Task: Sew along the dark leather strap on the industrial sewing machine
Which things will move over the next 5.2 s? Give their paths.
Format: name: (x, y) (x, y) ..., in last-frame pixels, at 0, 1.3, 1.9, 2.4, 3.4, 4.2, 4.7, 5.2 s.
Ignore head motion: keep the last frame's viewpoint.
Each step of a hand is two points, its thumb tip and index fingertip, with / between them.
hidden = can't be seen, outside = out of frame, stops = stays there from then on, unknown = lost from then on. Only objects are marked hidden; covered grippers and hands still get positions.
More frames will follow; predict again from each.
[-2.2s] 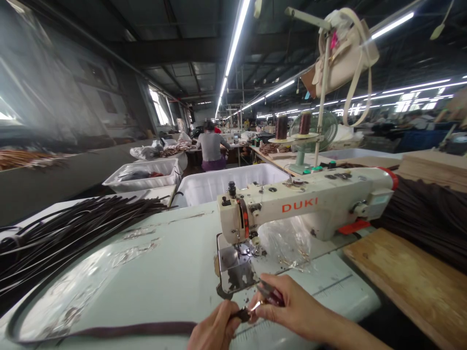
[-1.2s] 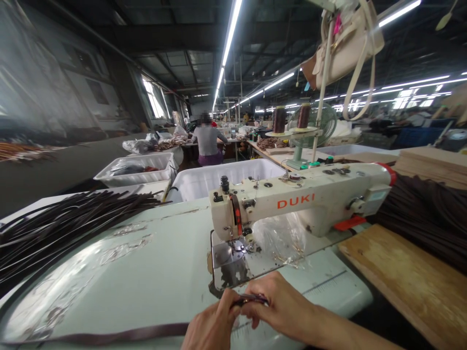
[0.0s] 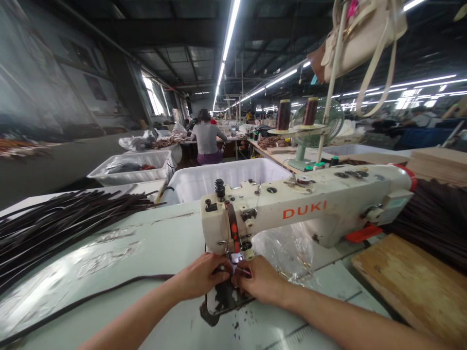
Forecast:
dark leather strap: (95, 294) (122, 277) (132, 256) (137, 252) (87, 282) (77, 283) (87, 276) (98, 266)
red-handled thread snips: (243, 271) hidden hidden hidden hidden hidden (233, 267) (244, 264)
left hand: (224, 275)/(230, 277) (220, 281)/(230, 272) (225, 272)/(230, 270) (223, 275)/(227, 273) (220, 259)/(224, 267) (224, 262)/(229, 261) unknown
right hand: (237, 280)/(238, 288) (241, 278)/(232, 279) (241, 279)/(234, 273) (245, 282)/(239, 277) (239, 288)/(236, 289) (239, 282)/(244, 280) (236, 278)/(235, 279) (241, 260)/(242, 265)

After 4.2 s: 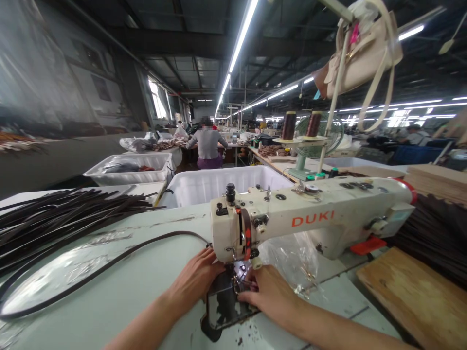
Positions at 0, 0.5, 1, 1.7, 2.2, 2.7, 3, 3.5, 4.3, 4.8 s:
dark leather strap: (73, 288) (83, 281) (96, 270) (139, 296) (151, 299) (216, 275) (225, 326) (232, 317) (243, 310) (238, 303)
red-handled thread snips: hidden (236, 277) (247, 274) hidden hidden hidden hidden hidden (252, 281) (252, 283)
right hand: (243, 293)/(248, 292) (239, 289)/(237, 290) (245, 269)/(245, 275) (245, 267)/(250, 275) (246, 268)/(252, 274) (243, 268)/(250, 272) (240, 277)/(244, 265) (235, 280)/(237, 271) (250, 278)/(253, 271) (256, 278)/(252, 278)

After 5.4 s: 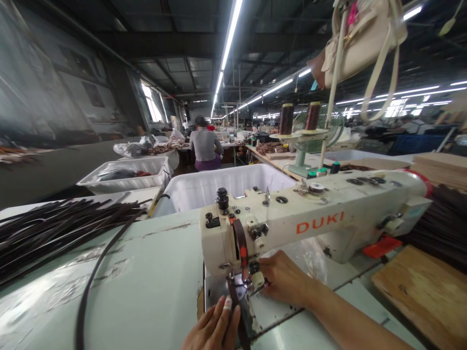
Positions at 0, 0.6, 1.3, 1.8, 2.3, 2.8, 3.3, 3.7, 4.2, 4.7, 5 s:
red-handled thread snips: (260, 287) (263, 282) (265, 275) (265, 276) (266, 274) (267, 271) (267, 272) (268, 271) (274, 263) stops
left hand: (227, 327)/(242, 307) (233, 330)/(239, 309) (239, 345)/(239, 312) (238, 349)/(238, 312) outside/(238, 312) outside/(238, 312) outside/(239, 314) outside/(239, 312) stops
right hand: (263, 282)/(261, 285) (264, 284)/(262, 288) (253, 293)/(254, 276) (257, 286)/(257, 280) (259, 287)/(259, 279) (262, 293)/(257, 272) (261, 292)/(258, 273) (262, 289)/(260, 274) (274, 282)/(267, 262) (271, 279)/(270, 273) (270, 277)/(269, 274)

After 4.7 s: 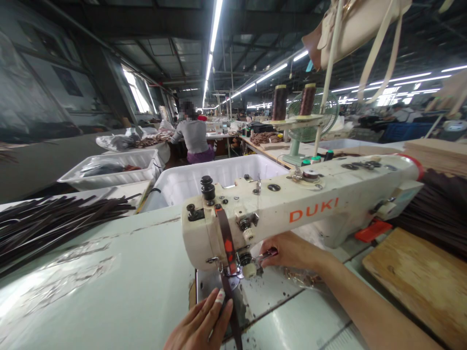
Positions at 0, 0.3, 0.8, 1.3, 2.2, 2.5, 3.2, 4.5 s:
dark leather strap: (235, 321) (234, 321) (234, 320) (233, 320) (230, 303) (226, 286) (222, 277) (173, 332)
left hand: outside/(232, 304) outside/(232, 306) outside/(232, 304) outside/(232, 303) (233, 336)/(233, 304) (225, 307)/(229, 301) (219, 273)/(219, 263) (196, 299)/(218, 282)
right hand: (264, 268)/(264, 262) (264, 267)/(262, 263) (265, 269)/(261, 265) (266, 268)/(259, 265) (266, 270)/(261, 265) (265, 266)/(262, 262) (263, 261)/(266, 259) (258, 260)/(269, 258)

